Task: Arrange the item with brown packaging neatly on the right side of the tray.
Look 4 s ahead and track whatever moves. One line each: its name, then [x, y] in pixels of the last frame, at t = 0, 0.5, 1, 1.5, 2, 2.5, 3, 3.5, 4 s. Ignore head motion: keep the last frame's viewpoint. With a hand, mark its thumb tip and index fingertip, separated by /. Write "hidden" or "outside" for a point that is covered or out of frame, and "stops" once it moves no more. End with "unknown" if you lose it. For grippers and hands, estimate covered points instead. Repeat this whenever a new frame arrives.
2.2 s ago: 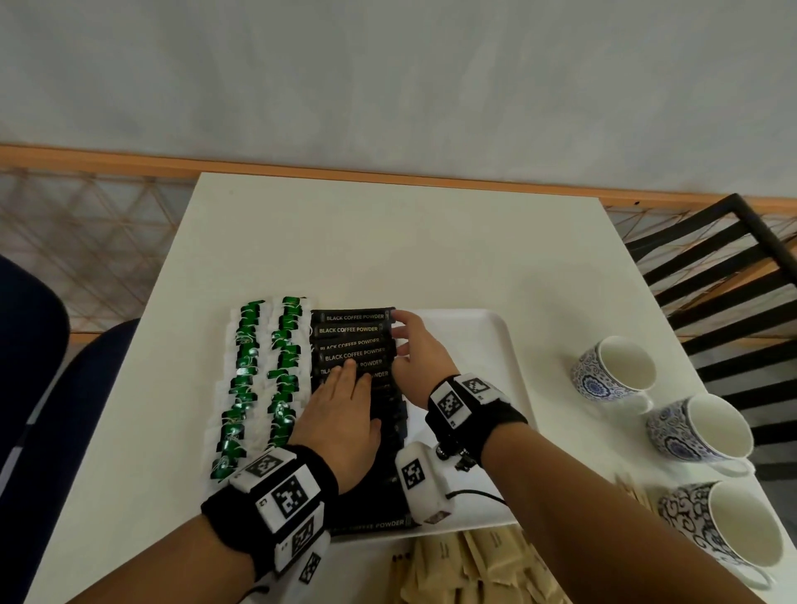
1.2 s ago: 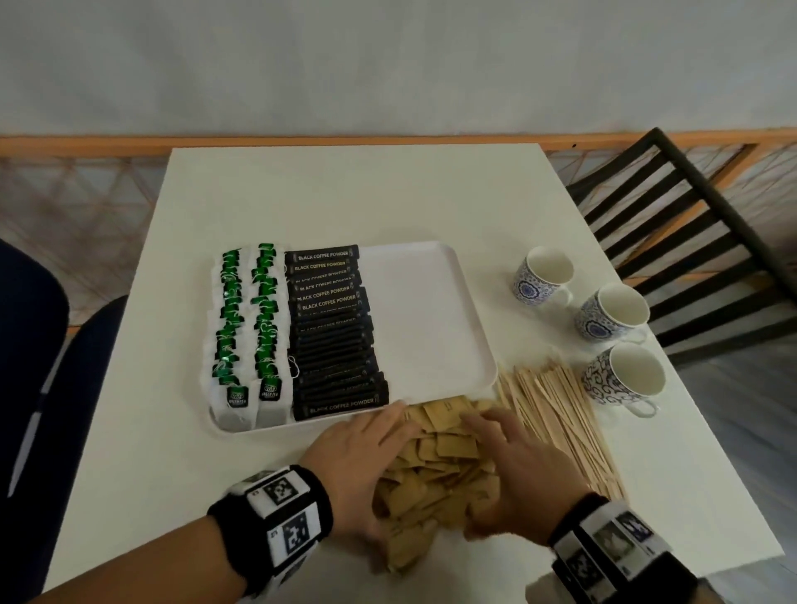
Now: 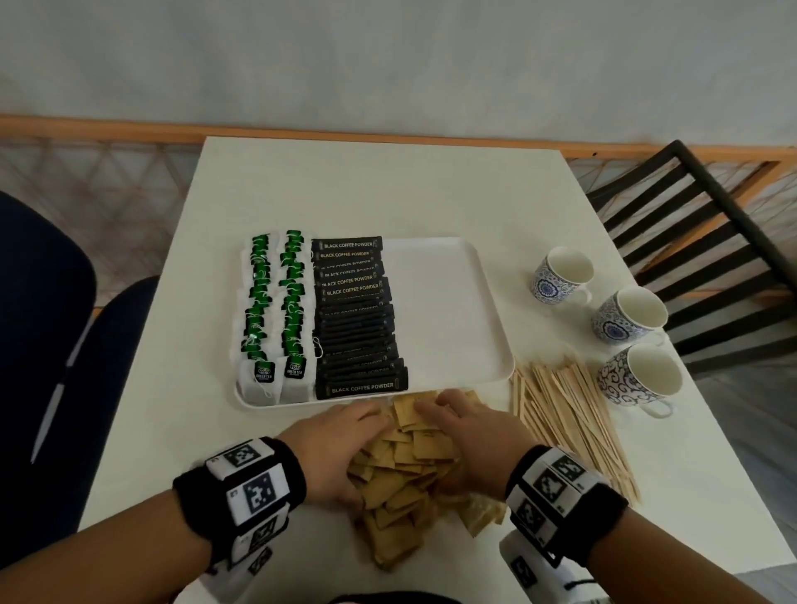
brown paper sachet: hidden hidden hidden hidden [403, 368] [406, 332] [413, 232] [390, 217] [388, 210]
brown paper sachet: hidden hidden hidden hidden hidden hidden [371, 276] [366, 257] [373, 258]
brown paper sachet: hidden hidden hidden hidden hidden hidden [349, 251] [345, 235] [353, 236]
left hand: [373, 501]/[401, 409] [379, 425]/[398, 407] [369, 414]/[386, 400] [360, 402]/[378, 385] [380, 327]/[397, 333] [392, 326]/[390, 317] [354, 269]/[349, 259] [350, 254]/[345, 242] [359, 256]/[353, 242]
right hand: [434, 486]/[414, 399] [429, 428]/[409, 394] [432, 402]/[420, 392] [436, 393]/[426, 395] [418, 363]/[421, 373] [412, 324]/[422, 327] [426, 249]/[420, 239] [403, 233]/[402, 221] [404, 225]/[406, 222]

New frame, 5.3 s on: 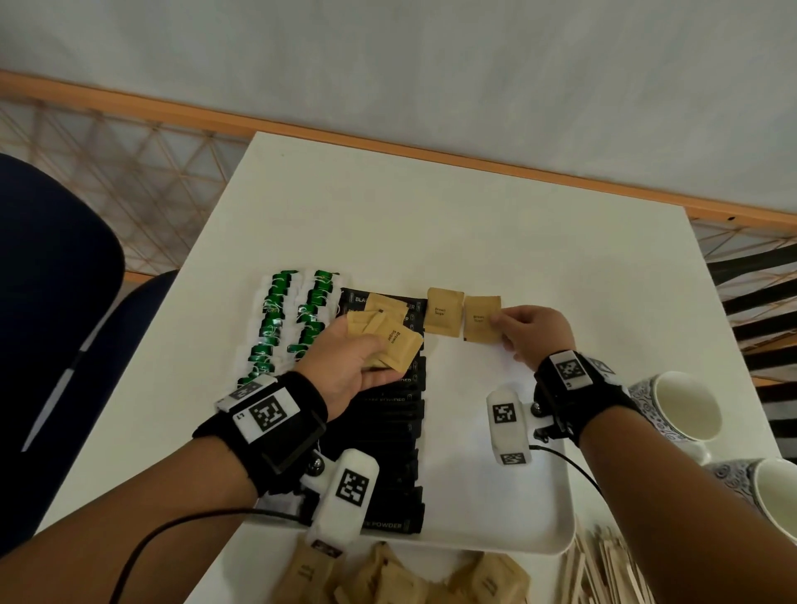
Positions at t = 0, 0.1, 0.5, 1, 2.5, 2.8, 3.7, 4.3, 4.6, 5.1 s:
brown paper sachet: [397, 344] [399, 344] [404, 348] [422, 362] [434, 329] [440, 331] [442, 328] stops
brown paper sachet: hidden hidden hidden hidden [390, 351] [380, 342] [415, 365] [479, 334] [482, 325] [475, 325]
brown paper sachet: hidden hidden hidden hidden hidden hidden hidden [382, 339] [401, 339] [399, 338]
brown paper sachet: [386, 308] [388, 308] [391, 312] [400, 316] [393, 315] [383, 307] [396, 314] [387, 310] [400, 308] [397, 307]
left hand: [389, 342]/[388, 316] [390, 342]/[389, 319] [395, 346]/[394, 325] [408, 349]/[404, 326] [396, 347]/[396, 325] [373, 343]/[381, 314] [398, 356]/[395, 331] [373, 341]/[385, 323] [389, 338]/[399, 322] [389, 337]/[398, 322]
right hand: [492, 312]/[491, 319] [490, 311]/[490, 319] [484, 309]/[495, 326] [422, 342]/[418, 344] [450, 329]/[452, 332] [465, 317]/[461, 321] [415, 333]/[418, 322] [486, 324]/[486, 330] [493, 317]/[494, 323] [485, 318]/[494, 331]

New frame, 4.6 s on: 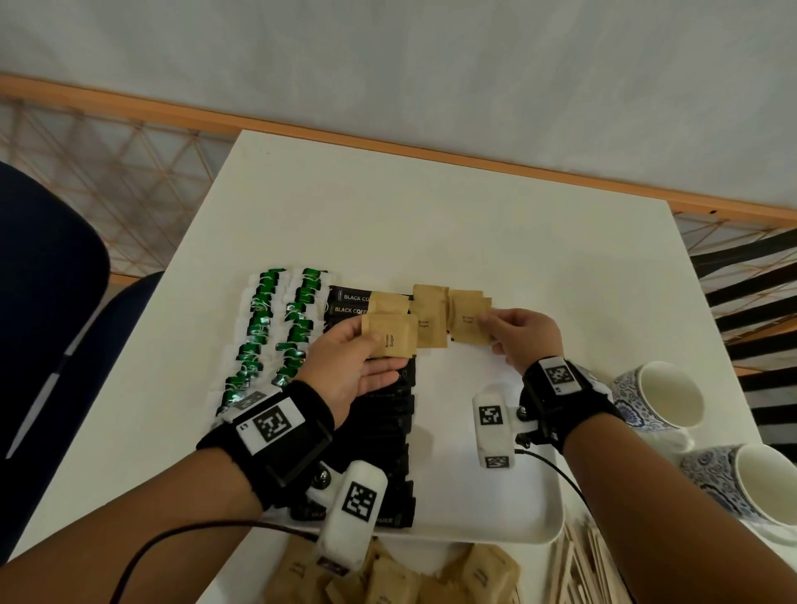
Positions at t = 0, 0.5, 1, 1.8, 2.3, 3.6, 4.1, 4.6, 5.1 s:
brown paper sachet: [390, 335] [388, 334] [396, 335] [420, 331] [429, 336] stops
brown paper sachet: hidden hidden hidden [390, 345] [370, 326] [466, 342] stops
brown paper sachet: [389, 304] [385, 303] [391, 305] [386, 309] [353, 296] [384, 316] [392, 322] [418, 334] [434, 360]
left hand: [378, 334]/[388, 318] [377, 333]/[386, 319] [389, 332]/[392, 318] [379, 321]/[384, 318] [343, 319]/[350, 306] [372, 315]/[376, 315] [386, 336]/[389, 323] [402, 349]/[404, 335] [404, 341]/[406, 328]
right hand: [481, 312]/[483, 318] [473, 313]/[483, 325] [417, 326]/[425, 319] [431, 325]/[429, 326] [443, 336]/[447, 336] [476, 335]/[475, 341] [482, 335]/[489, 347] [456, 319]/[456, 312] [445, 363]/[448, 372]

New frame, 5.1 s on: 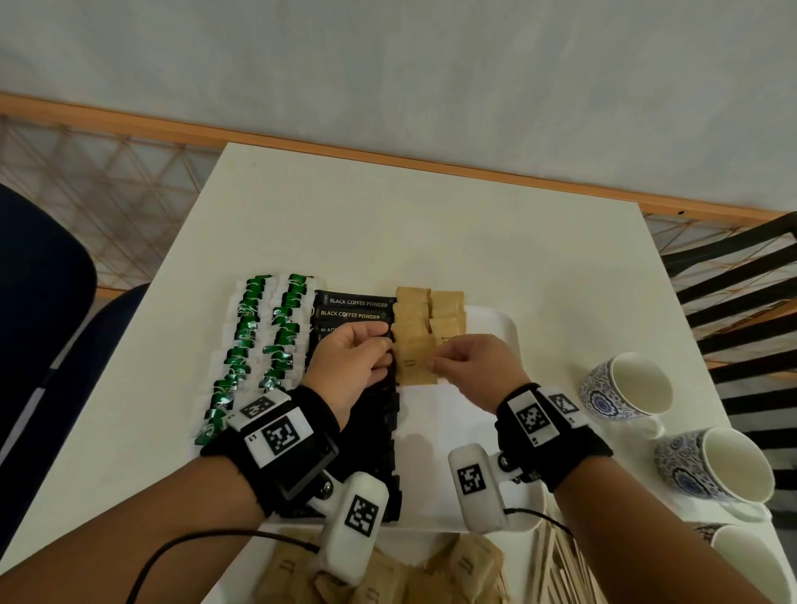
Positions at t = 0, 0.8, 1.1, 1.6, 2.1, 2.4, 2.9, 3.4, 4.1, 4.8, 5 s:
pile of brown sachets: [389, 573] [389, 573] [389, 573] [389, 573] [403, 581] [398, 583] stops
brown paper sachet: hidden hidden hidden hidden hidden hidden [443, 565] [429, 475] [461, 410] [457, 354] [455, 353]
brown paper sachet: hidden hidden hidden hidden hidden hidden hidden hidden [414, 463] [422, 403] [428, 401]
brown paper sachet: hidden hidden hidden hidden hidden hidden hidden hidden [402, 466] [392, 439] [398, 439]
brown paper sachet: hidden hidden hidden hidden hidden hidden [372, 521] [396, 453] [382, 411] [379, 380] [386, 379]
left hand: [387, 340]/[389, 328] [394, 341]/[398, 325] [385, 349]/[392, 334] [369, 572]/[384, 554] outside/[403, 557] [364, 583]/[386, 569] [374, 530]/[390, 513] [432, 485]/[431, 461] [412, 435]/[416, 430] [411, 411]/[407, 395] [416, 413]/[412, 396]
right hand: [428, 360]/[430, 369] [419, 375]/[406, 365] [429, 377]/[414, 373] [461, 602]/[448, 559] outside/[423, 542] [458, 596]/[418, 537] [464, 554]/[443, 531] [439, 489]/[436, 463] [484, 398]/[474, 392] [468, 334]/[466, 317] [465, 334]/[465, 316]

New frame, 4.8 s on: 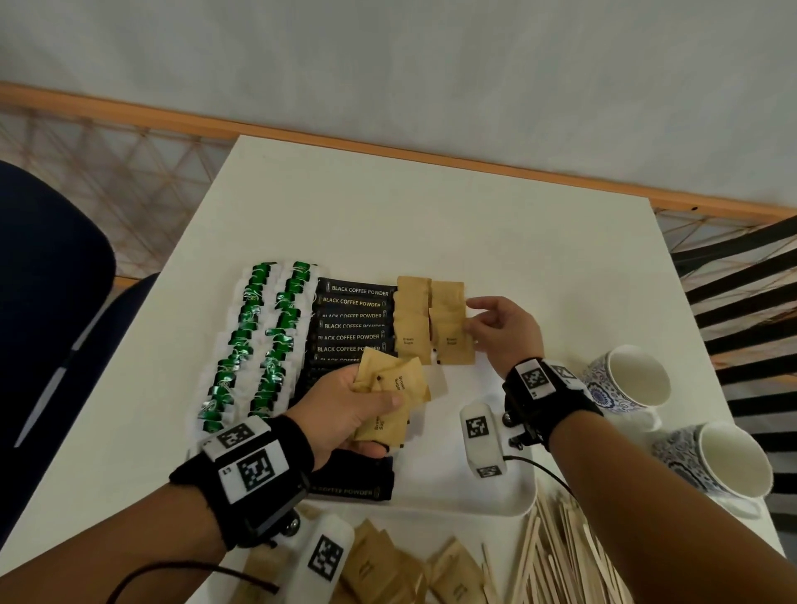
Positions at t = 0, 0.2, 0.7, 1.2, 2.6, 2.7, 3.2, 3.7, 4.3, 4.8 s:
brown paper sachet: [407, 380] [412, 380] [415, 378] [428, 345] [413, 351] stops
brown paper sachet: [385, 421] [391, 421] [394, 422] [389, 411] [404, 391] [413, 388] [456, 363] [452, 360] [451, 347] [451, 347]
brown paper sachet: hidden hidden hidden hidden [365, 362] [368, 362] [385, 376] [392, 379] [396, 388] [419, 377]
brown paper sachet: [375, 364] [382, 363] [382, 363] [378, 362] [363, 341] [365, 342] [374, 342] [375, 342] [371, 344] [362, 353]
left hand: [404, 394]/[402, 379] [410, 396]/[407, 380] [414, 391]/[411, 380] [407, 387]/[401, 372] [384, 378]/[384, 353] [381, 366]/[384, 352] [372, 363]/[383, 351] [379, 363]/[386, 348] [366, 347]/[380, 348] [359, 357]/[354, 347]
right hand: [466, 324]/[464, 306] [463, 324]/[463, 306] [466, 312]/[469, 305] [429, 346]/[435, 348] [400, 371]/[394, 370] [417, 369]/[414, 371] [469, 348]/[472, 355] [462, 341]/[471, 350] [407, 372]/[405, 372] [438, 382]/[442, 375]

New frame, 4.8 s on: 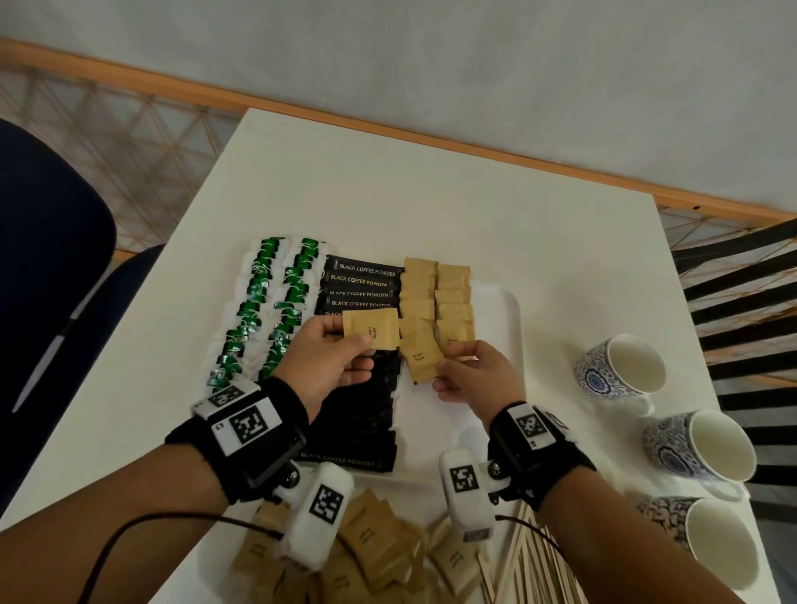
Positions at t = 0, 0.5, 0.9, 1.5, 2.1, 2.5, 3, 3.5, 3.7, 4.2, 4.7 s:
pile of brown sachets: [371, 548] [371, 548] [371, 548] [371, 548] [371, 548] [371, 548] [371, 548] [371, 548] [371, 548] [347, 556] [350, 572]
brown paper sachet: [423, 356] [415, 365] [423, 386] [429, 368] [429, 363] [428, 361] [428, 357] [419, 359] stops
brown paper sachet: [371, 329] [384, 339] [407, 361] [453, 363] [455, 355] [456, 349] [457, 348] [456, 355] stops
left hand: [367, 333]/[362, 323] [359, 336]/[369, 329] [388, 346]/[399, 336] [449, 384]/[427, 341] [419, 349]/[436, 330] [408, 347]/[433, 330] [407, 348]/[431, 338] [348, 444]/[357, 429] [300, 553]/[314, 490] outside/[329, 501] [310, 529]/[333, 515]
right hand: [442, 362]/[446, 355] [420, 373]/[422, 367] [415, 354]/[413, 357] [460, 357]/[478, 348] [452, 366]/[464, 357] [447, 358]/[476, 335] [443, 358]/[467, 320] [450, 459]/[439, 443] [423, 554]/[418, 506] [329, 561]/[368, 494] [352, 530]/[366, 537]

